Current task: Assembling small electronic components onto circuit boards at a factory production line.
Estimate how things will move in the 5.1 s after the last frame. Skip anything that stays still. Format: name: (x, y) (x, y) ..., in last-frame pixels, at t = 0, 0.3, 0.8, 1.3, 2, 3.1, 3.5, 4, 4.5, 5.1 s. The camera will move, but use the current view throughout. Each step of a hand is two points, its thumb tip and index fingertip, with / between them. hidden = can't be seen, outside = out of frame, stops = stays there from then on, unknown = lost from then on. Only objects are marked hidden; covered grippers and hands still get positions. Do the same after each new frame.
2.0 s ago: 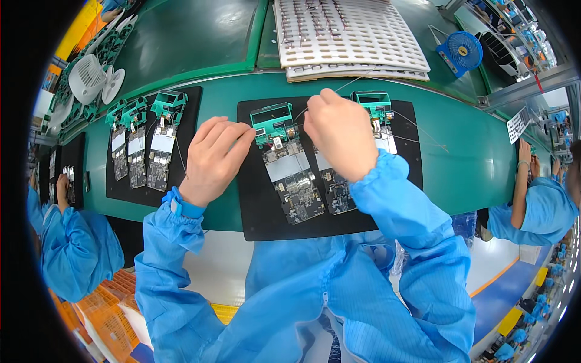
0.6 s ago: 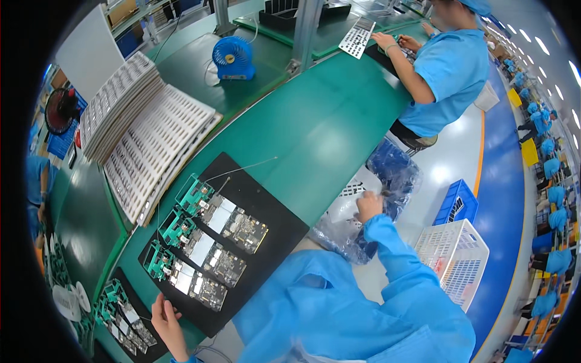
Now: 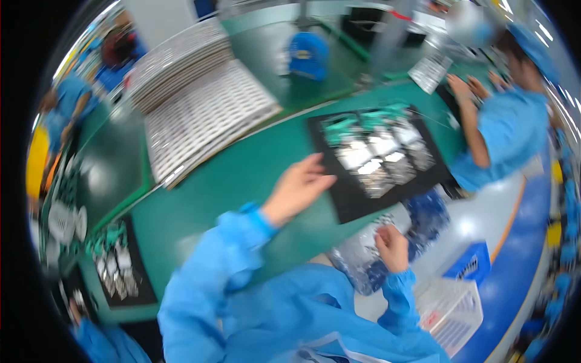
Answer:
black tray with three circuit boards: (377, 159) (362, 147) (362, 147) (362, 147) (362, 147) (362, 147) (362, 147) (362, 147) (362, 147) hidden
black tray with three circuit boards: (120, 263) (120, 263) (120, 263) (143, 267) (213, 253) (239, 236) stops
bunch of small wired components: hidden hidden hidden hidden hidden hidden hidden (207, 93) (194, 191) (243, 194)
left hand: (330, 183)/(318, 160) (337, 219)/(338, 189) (97, 265)/(91, 261) (112, 289)/(112, 288) (161, 288)/(158, 279) (205, 215)/(188, 188) (202, 220)/(189, 199) (203, 217)/(189, 197) (182, 198)/(180, 180) (233, 192)/(233, 187)
right hand: (376, 237)/(379, 235) (366, 245)/(370, 245) (298, 238)/(294, 232) (264, 252)/(260, 248) (263, 215)/(256, 185) (201, 109)/(209, 103) (204, 105)/(206, 105) (214, 92)/(216, 92) (202, 192)/(203, 191) (260, 209)/(258, 204)

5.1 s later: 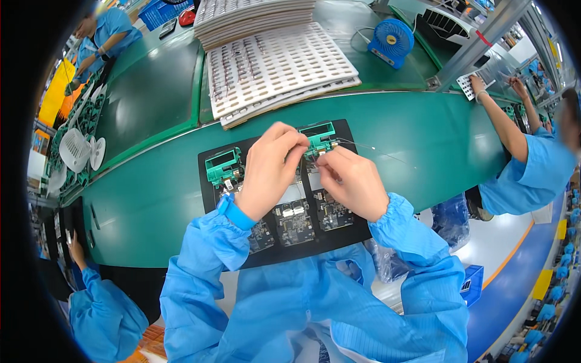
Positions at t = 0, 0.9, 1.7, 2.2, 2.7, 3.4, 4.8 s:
bunch of small wired components: (311, 154) (314, 178) (269, 170) (274, 182) (259, 200) (219, 178) (216, 174)
left hand: (302, 150)/(303, 144) (296, 163)/(309, 142) (257, 164)/(259, 160) (257, 182)/(266, 163) (252, 206)/(255, 194) (213, 178)/(212, 173) (205, 185)/(209, 175)
right hand: (325, 173)/(324, 168) (326, 176)/(321, 177) (281, 180)/(282, 177) (290, 190)/(286, 180) (266, 202)/(267, 197) (230, 187)/(233, 184) (270, 162)/(275, 165)

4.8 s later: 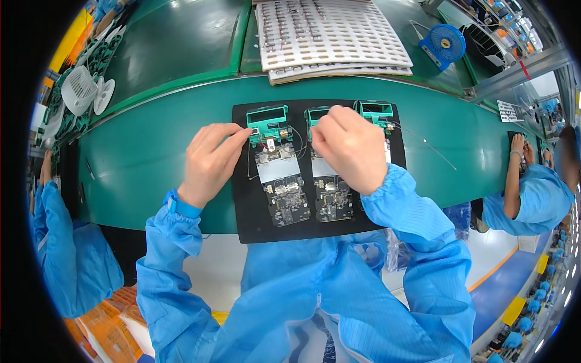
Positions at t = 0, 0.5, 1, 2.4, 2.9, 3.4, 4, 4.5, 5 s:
black tray with three circuit boards: (320, 171) (320, 171) (320, 171) (320, 171) (294, 164) (355, 152) (485, 167) (479, 156) (479, 156)
left hand: (237, 143)/(247, 132) (242, 142)/(248, 132) (242, 124)/(243, 121) (325, 187)/(336, 181) (197, 170)/(194, 160) (282, 151)/(278, 136) (448, 174)/(438, 157) (249, 198)/(252, 186) (201, 183)/(199, 168)
right hand: (322, 130)/(330, 134) (322, 127)/(327, 129) (323, 124)/(331, 124) (355, 196)/(358, 193) (407, 221)/(407, 221) (414, 215)/(416, 215) (446, 218)/(452, 212) (386, 205)/(388, 195) (351, 208)/(353, 210)

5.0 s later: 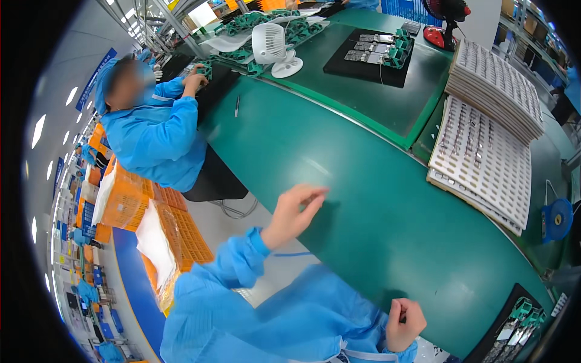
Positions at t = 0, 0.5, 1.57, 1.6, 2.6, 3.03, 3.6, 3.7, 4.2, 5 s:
black tray with three circuit boards: (370, 56) (370, 56) (345, 171) (344, 182) (402, 249) stops
bunch of small wired components: hidden hidden hidden hidden hidden hidden (494, 132) (501, 128) (440, 241) (436, 238)
left hand: (320, 198)/(327, 187) (332, 72)/(317, 67) (306, 215)/(308, 209) (313, 237)/(317, 230) (386, 192)/(393, 152) (395, 206)/(404, 181) (394, 206)/(403, 180) (394, 207)/(403, 181) (430, 221)/(445, 211) (445, 219)/(448, 216)
right hand: (397, 301)/(397, 304) (389, 302)/(391, 300) (371, 284)/(373, 269) (368, 283)/(370, 267) (501, 271)/(505, 265) (489, 137)/(493, 139) (500, 135)/(498, 137) (504, 134)/(500, 137) (450, 246)/(445, 241) (441, 244)/(440, 244)

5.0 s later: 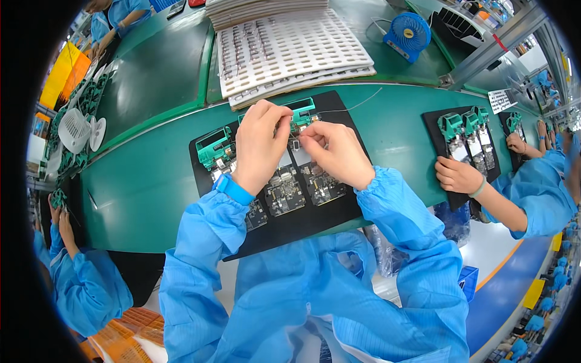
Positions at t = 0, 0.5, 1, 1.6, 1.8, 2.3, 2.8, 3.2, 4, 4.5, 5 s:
bunch of small wired components: (296, 141) (300, 161) (280, 161) (254, 136) (256, 138) (247, 155) (207, 155) stops
left hand: (287, 120)/(288, 116) (277, 140)/(288, 117) (267, 161)/(268, 149) (244, 132)/(246, 123) (243, 141)/(249, 126) (237, 167)/(240, 143) (202, 159)/(201, 152) (208, 162)/(208, 152) (202, 171)/(209, 151) (198, 176)/(208, 153) (196, 168)/(200, 158)
right hand: (305, 141)/(306, 142) (304, 151)/(301, 156) (290, 152)/(284, 155) (263, 143)/(269, 142) (266, 145)/(271, 142) (254, 157)/(251, 148) (220, 166)/(222, 162) (227, 166)/(229, 162) (296, 127)/(297, 126) (287, 113)/(292, 113) (252, 139)/(250, 136)

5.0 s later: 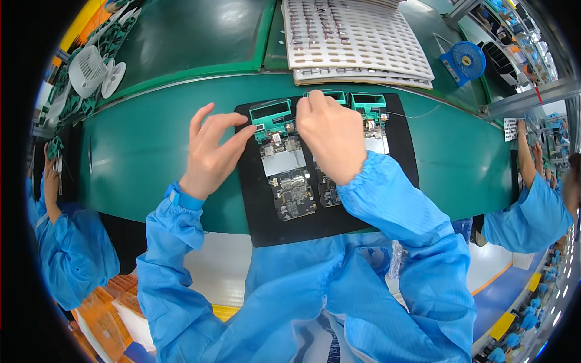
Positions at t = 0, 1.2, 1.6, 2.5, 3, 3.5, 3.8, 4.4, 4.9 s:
black tray with three circuit boards: (325, 170) (330, 160) (319, 157) (470, 167) (475, 164) (475, 164) (475, 164) (475, 164) hidden
left hand: (238, 138)/(250, 128) (254, 171)/(262, 152) (224, 159)/(222, 145) (442, 139)/(430, 131) (386, 183)/(390, 163) (298, 206)/(303, 194) (312, 210)/(318, 199) (348, 214)/(346, 208) (373, 207)/(366, 203)
right hand: (311, 120)/(311, 117) (416, 205)/(420, 202) (408, 236)/(413, 236) (458, 239)/(454, 243) (506, 341)/(496, 352) (489, 265)/(484, 278) (464, 244)/(455, 256) (447, 219)/(426, 212) (360, 11)/(361, 12)

